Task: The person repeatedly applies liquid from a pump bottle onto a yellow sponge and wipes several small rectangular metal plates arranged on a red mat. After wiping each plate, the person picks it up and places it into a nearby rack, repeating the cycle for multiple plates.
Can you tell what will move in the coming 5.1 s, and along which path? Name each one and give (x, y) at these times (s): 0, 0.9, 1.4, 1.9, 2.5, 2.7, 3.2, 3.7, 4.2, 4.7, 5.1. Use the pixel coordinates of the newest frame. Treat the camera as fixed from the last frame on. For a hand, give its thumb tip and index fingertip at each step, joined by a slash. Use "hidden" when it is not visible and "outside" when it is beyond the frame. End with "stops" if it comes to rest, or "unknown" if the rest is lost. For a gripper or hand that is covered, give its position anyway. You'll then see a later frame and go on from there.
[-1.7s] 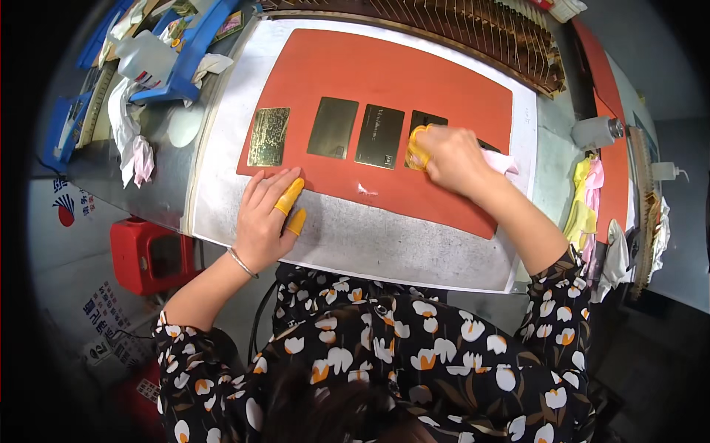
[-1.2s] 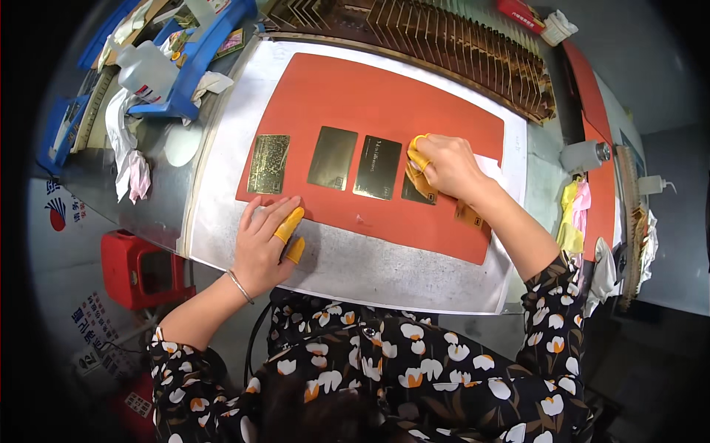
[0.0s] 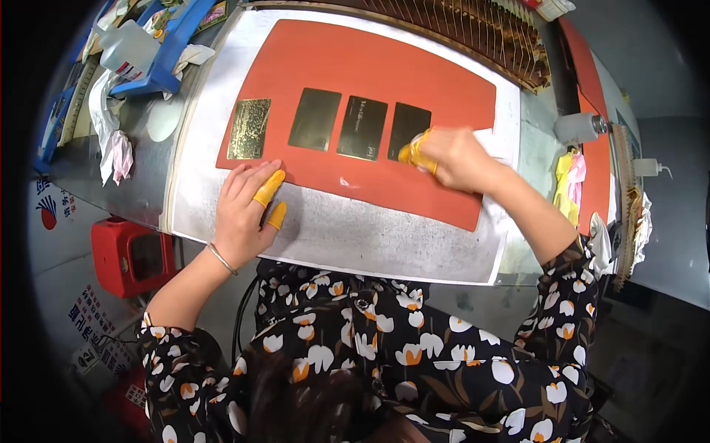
pink cloth wiping pad: (464, 146) (561, 172) (607, 121) (525, 153) (466, 145) (510, 152) (513, 154) (503, 162) (501, 172) (515, 182) (485, 140)
left hand: (273, 205)/(280, 174) (271, 204)/(277, 173) (261, 206)/(266, 178) (267, 202)/(273, 171) stops
right hand: (428, 152)/(426, 150) (541, 161)/(538, 165) (602, 119)/(604, 115) (520, 154)/(527, 145) (458, 143)/(461, 142) (458, 129)/(463, 128) (460, 149)/(463, 147) (462, 160)/(460, 156) (457, 166)/(456, 162) (468, 182)/(467, 178) (475, 148)/(478, 146)

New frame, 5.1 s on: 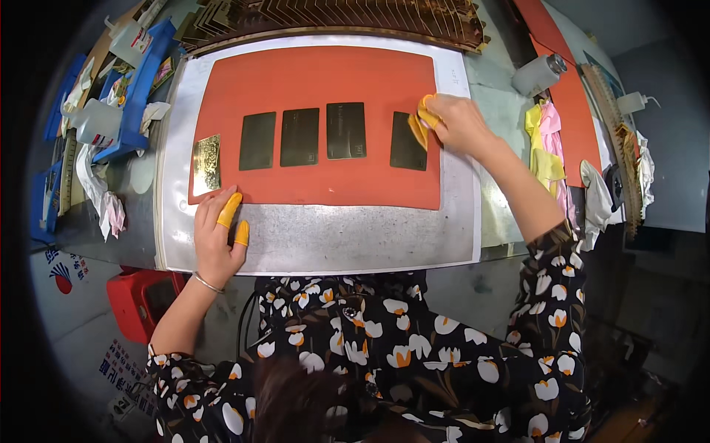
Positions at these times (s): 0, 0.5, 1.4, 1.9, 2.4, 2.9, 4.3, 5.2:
pink cloth wiping pad: (433, 115) (458, 125) (483, 221) (488, 222) stops
gold metal plate: (257, 141) (257, 141) (257, 141) (257, 141) (257, 141) (262, 150) (225, 29) hidden
gold metal plate: (346, 131) (346, 131) (321, 117) (266, 5) hidden hidden hidden hidden
left hand: (239, 224)/(236, 195) (252, 222)/(244, 186) (316, 143)/(322, 79) (267, 25)/outside (259, 132)/(256, 63) (267, 167)/(274, 107) (241, 52)/(235, 6) (265, 132)/(263, 92)
right hand: (425, 126)/(428, 123) (408, 148)/(413, 144) (453, 227)/(454, 225) (459, 229)/(461, 227) (462, 231)/(463, 228) (460, 225)/(462, 221) (455, 230)/(458, 227) (463, 230)/(465, 228)

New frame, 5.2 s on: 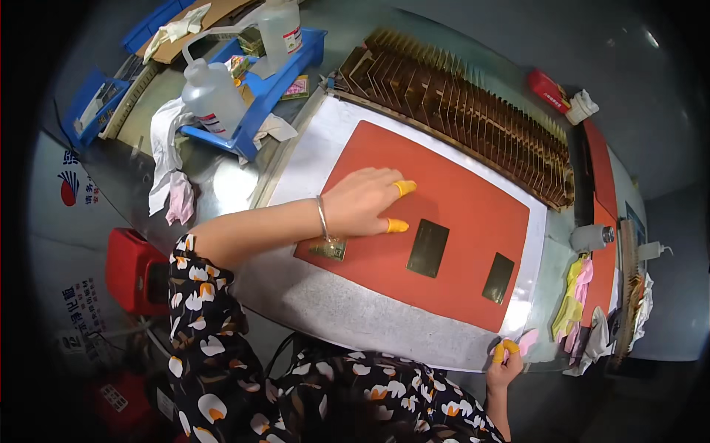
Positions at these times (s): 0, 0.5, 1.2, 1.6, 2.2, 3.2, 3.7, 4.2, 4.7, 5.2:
patterned gold metal plate: (327, 244) (327, 244) (327, 244) (327, 244) (327, 244) (327, 244) (327, 244) (335, 243) (424, 102) (444, 101)
left hand: (397, 223)/(407, 184) (415, 277)/(435, 218) (390, 148)/(407, 74) (404, 111)/(426, 65) (390, 97)/(412, 61) (407, 94)/(426, 63) (418, 117)/(435, 68) (322, 254)/(336, 204) (394, 116)/(431, 61) (413, 115)/(449, 74)

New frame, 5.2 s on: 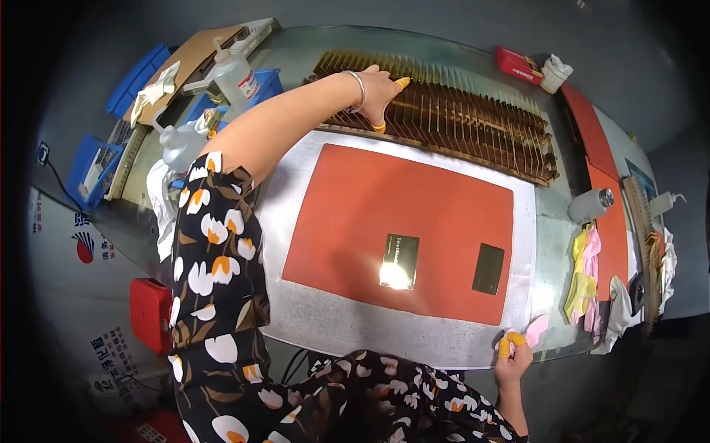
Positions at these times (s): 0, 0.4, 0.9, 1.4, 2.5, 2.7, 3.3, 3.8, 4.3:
gold metal plate with lettering: (399, 261) (399, 261) (399, 251) (389, 105) hidden hidden hidden hidden hidden
gold metal plate: (488, 269) (488, 269) (488, 269) (488, 269) (509, 259) (547, 159) (545, 154) hidden hidden
left hand: (374, 127)/(402, 79) (392, 213)/(401, 143) (394, 265)/(403, 201) (380, 126)/(402, 77) (494, 273)/(517, 219) (532, 174)/(548, 128) (536, 171)/(537, 150) (329, 108)/(343, 53) (337, 124)/(342, 94)

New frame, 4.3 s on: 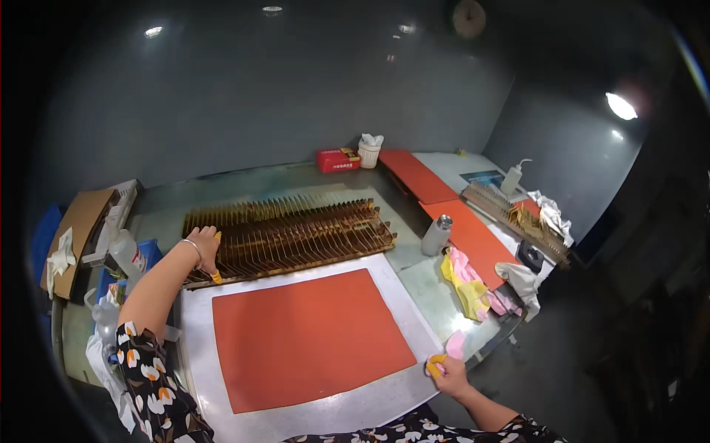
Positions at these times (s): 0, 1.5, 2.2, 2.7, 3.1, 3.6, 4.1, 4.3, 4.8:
pink cloth wiping pad: (451, 348) (456, 351) (452, 350) (452, 350) (452, 349) (450, 353) (373, 377) (349, 383) (225, 392)
gold metal plate with black print: hidden hidden (371, 337) (352, 342) (338, 346) stops
gold metal plate with black print: hidden hidden (369, 337) (338, 346) (314, 352) (309, 358) stops
gold metal plate with black print: hidden hidden (368, 337) (334, 347) (308, 353) (269, 366) stops
gold metal plate with black print: hidden hidden (364, 337) (329, 347) (302, 353) (242, 366) (239, 376) stops
left hand: (213, 278)/(208, 250) (189, 274)/(199, 241) (363, 359)/(356, 308) unknown
right hand: (427, 367)/(428, 365) (436, 366)/(437, 364) (436, 371)/(435, 367) (439, 370)/(439, 367) (439, 367)/(440, 363) (441, 361)/(436, 359) (371, 354)/(359, 360) (349, 376)/(341, 379) (201, 371)/(201, 372)

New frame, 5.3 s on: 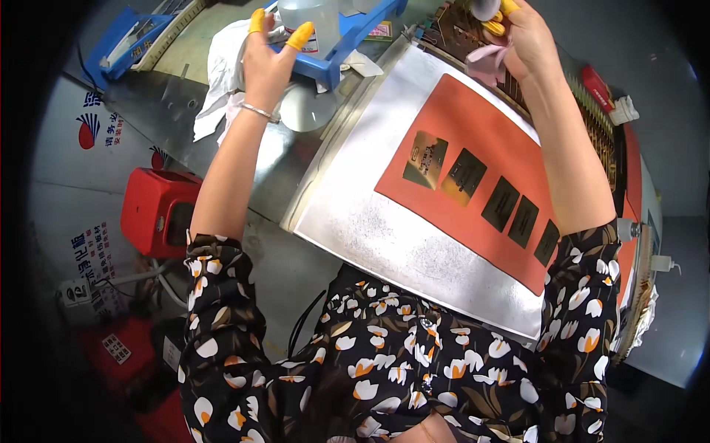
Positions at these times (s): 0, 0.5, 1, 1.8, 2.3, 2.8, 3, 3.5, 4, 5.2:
pink cloth wiping pad: (486, 47) outside (368, 0) (442, 46) (491, 170) (431, 135) (434, 138) (446, 148) (473, 171) (497, 158)
translucent squeeze bottle with bent spout: (307, 22) (313, 5) (314, 8) (322, 34) stops
left hand: (308, 30)/(274, 13) (334, 33)/(304, 19) (332, 33)/(303, 22) (332, 60)/(289, 24) (397, 229)/(397, 181) (396, 225)/(397, 180) (396, 221)/(398, 178) unknown
right hand: outside/(489, 0) outside outside outside (422, 148)/(427, 145) (424, 152)/(428, 147) (434, 147)/(435, 143) (443, 165)/(443, 163) (472, 186)/(476, 185) (474, 167)/(472, 162)

